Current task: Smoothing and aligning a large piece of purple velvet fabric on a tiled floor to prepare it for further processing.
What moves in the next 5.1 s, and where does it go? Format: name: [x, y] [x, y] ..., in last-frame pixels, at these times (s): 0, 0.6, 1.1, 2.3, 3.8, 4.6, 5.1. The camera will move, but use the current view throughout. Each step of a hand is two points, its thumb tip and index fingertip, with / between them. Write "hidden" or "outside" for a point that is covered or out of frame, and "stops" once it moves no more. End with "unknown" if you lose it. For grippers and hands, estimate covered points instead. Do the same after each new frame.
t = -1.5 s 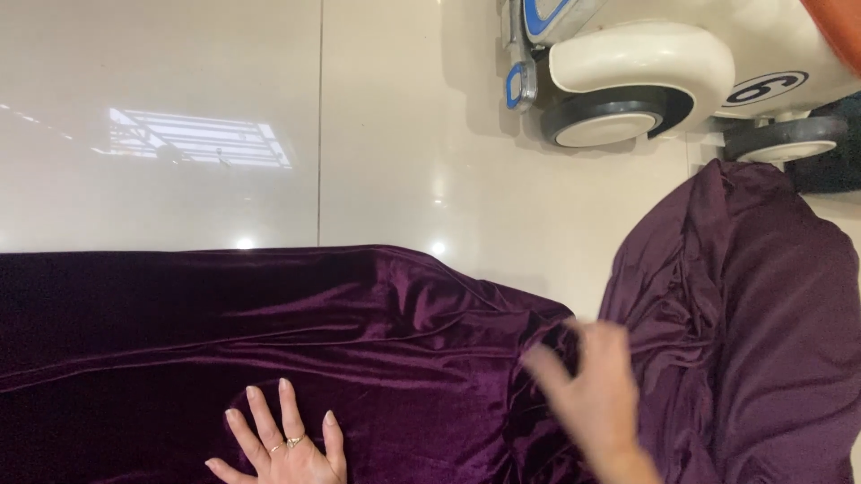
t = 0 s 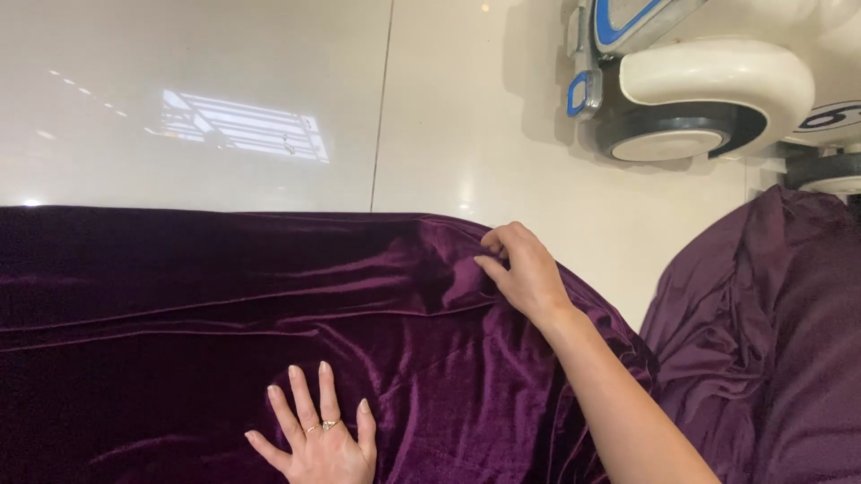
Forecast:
purple velvet fabric: [363, 347] [360, 346] [357, 347] [364, 326] [361, 330] [361, 324] [376, 331]
right hand: [483, 262]/[486, 251] [470, 272]/[468, 272] [448, 309]/[449, 308] [558, 259]/[557, 252] [552, 248]/[548, 246] [620, 470]/[665, 445] outside

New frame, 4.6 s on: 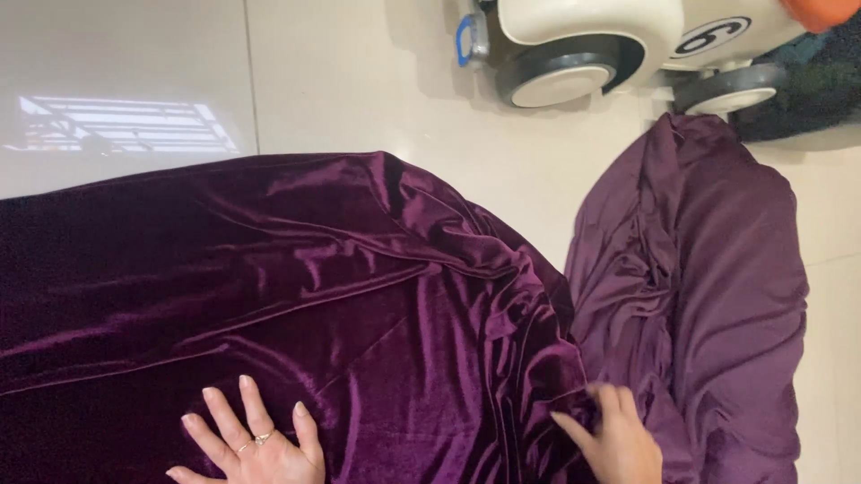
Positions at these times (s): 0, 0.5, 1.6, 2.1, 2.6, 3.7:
right hand: [557, 421]/[594, 392] [779, 348]/[788, 336] [489, 269]/[491, 253] [500, 262]/[500, 278] [524, 214]/[520, 207] [535, 215]/[542, 239]

